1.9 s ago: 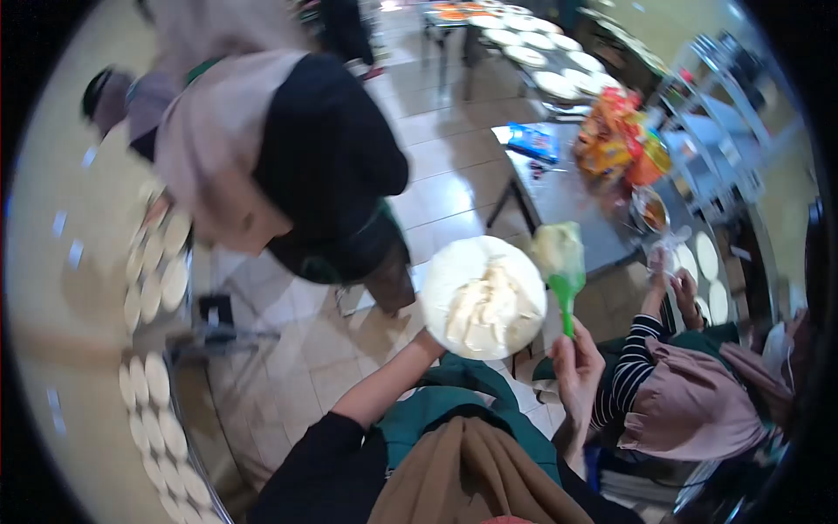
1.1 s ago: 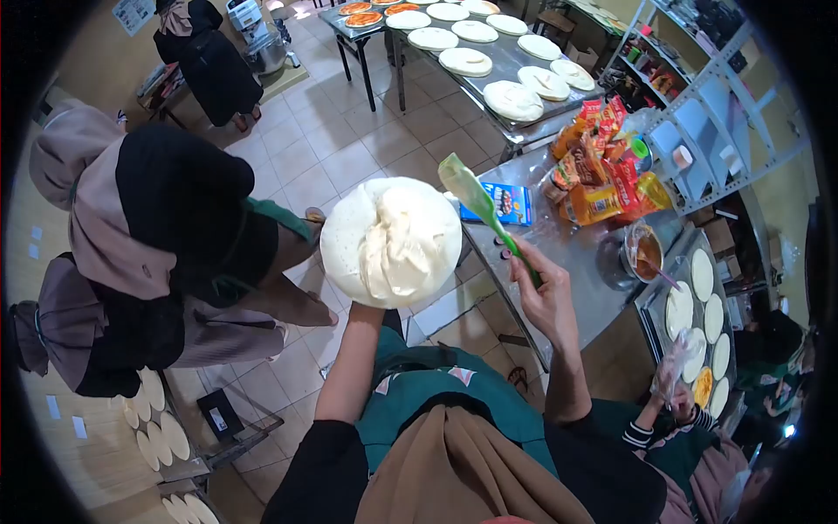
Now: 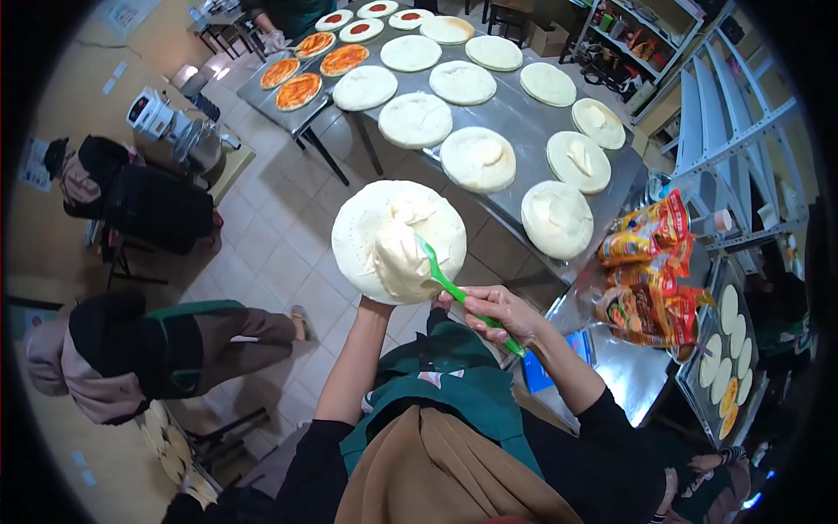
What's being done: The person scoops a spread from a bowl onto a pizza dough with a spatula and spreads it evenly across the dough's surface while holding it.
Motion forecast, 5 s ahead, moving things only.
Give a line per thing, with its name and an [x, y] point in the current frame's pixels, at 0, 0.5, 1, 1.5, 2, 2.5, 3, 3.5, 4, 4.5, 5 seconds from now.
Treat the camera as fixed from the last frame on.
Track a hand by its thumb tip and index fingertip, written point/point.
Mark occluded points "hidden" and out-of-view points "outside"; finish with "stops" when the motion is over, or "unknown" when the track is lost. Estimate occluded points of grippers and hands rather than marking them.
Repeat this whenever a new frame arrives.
round pizza base with white spread: [398, 242] [378, 182] [362, 135] [341, 112] [376, 66] [396, 59] [419, 75] [419, 71] [420, 67] stops
green spatula: [445, 282] [452, 149] [425, 100] [431, 116] [424, 70] [408, 57] [427, 47] [469, 64] [482, 80] [456, 58] [423, 62]
right hand: [468, 299]/[444, 296] [472, 163]/[452, 167] [432, 113]/[429, 109] [434, 119]/[429, 123] [426, 81]/[429, 78] [412, 61]/[404, 67] [434, 49]/[420, 54] [472, 68]/[471, 68] [485, 82]/[478, 83] [461, 67]/[464, 63] [424, 66]/[418, 69]

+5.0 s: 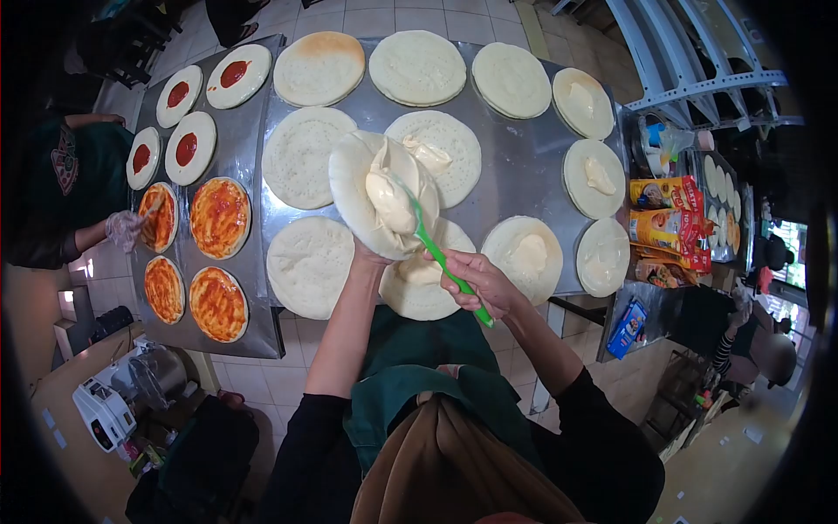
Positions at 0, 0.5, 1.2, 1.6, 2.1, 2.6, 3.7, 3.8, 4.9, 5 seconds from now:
green spatula: [427, 240] [527, 139] [551, 98] [574, 99] [450, 210] [433, 224] [348, 315] [386, 235] [520, 278] [490, 346]
right hand: [451, 260]/[426, 253] [548, 157]/[520, 154] [558, 103]/[545, 98] [586, 112]/[566, 104] [487, 245]/[477, 221] [459, 246]/[433, 243] [399, 337]/[371, 313] [426, 289]/[406, 258] [548, 324]/[541, 300] [534, 363]/[518, 349]

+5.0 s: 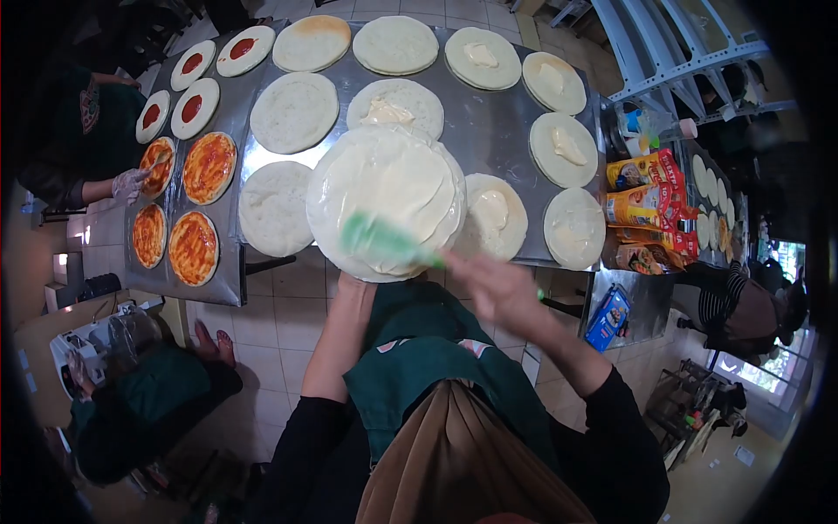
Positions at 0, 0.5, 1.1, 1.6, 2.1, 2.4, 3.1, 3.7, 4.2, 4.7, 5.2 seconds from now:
green spatula: [416, 252] [480, 243] [461, 275] [522, 182] [463, 276] [501, 229] [449, 302] [448, 304] [447, 309] [470, 254] [502, 251]
right hand: [471, 284]/[446, 255] [521, 277]/[507, 247] [494, 308]/[488, 281] [539, 238]/[535, 205] [511, 302]/[501, 278] [524, 267]/[522, 246] [492, 315]/[482, 297] [487, 318]/[479, 303] [469, 322]/[465, 303] [498, 289]/[497, 266] [505, 280]/[508, 257]

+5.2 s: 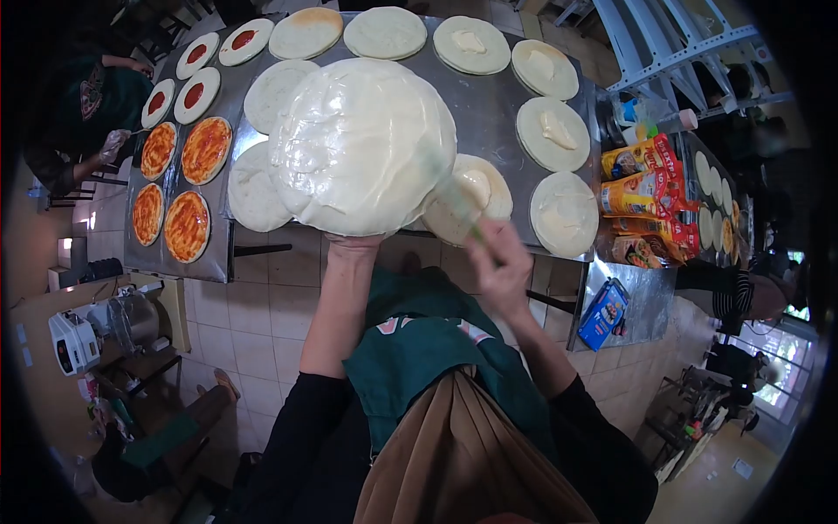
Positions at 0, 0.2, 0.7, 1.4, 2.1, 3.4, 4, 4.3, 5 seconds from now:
green spatula: [463, 214] [412, 262] [416, 244] [399, 273] [443, 220] [465, 195] [469, 241] [455, 247] [463, 222]
right hand: [468, 246]/[469, 218] [433, 285]/[427, 259] [454, 272]/[447, 247] [420, 290]/[410, 266] [459, 261]/[454, 234] [482, 235]/[480, 206] [483, 274]/[472, 249] [486, 274]/[475, 249] [457, 260]/[457, 226]

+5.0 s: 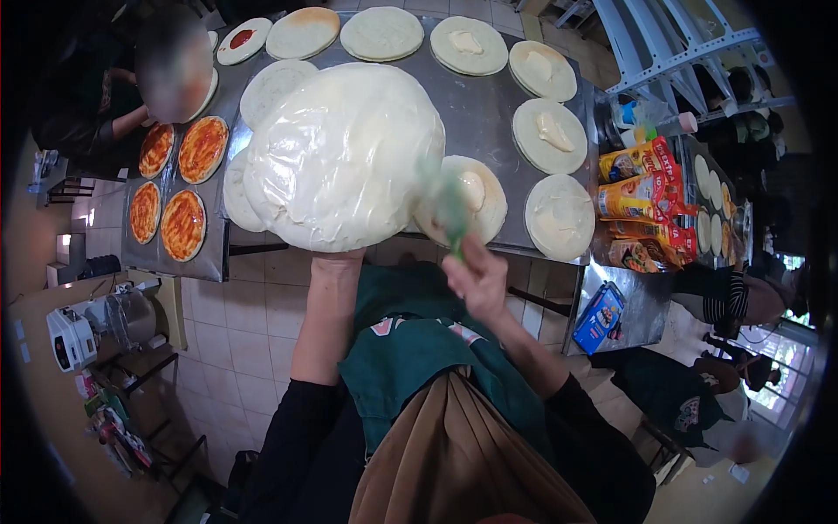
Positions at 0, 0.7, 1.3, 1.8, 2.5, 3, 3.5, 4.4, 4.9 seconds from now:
green spatula: [453, 225] [446, 205] [455, 198] [406, 274] [416, 250] [404, 267] [418, 254] [441, 233] [420, 246]
right hand: [446, 264]/[447, 229] [458, 251]/[455, 220] [470, 237]/[468, 207] [422, 292]/[416, 267] [452, 274]/[444, 243] [419, 286]/[410, 263] [438, 275]/[432, 250] [466, 266]/[459, 238] [428, 279]/[427, 244]

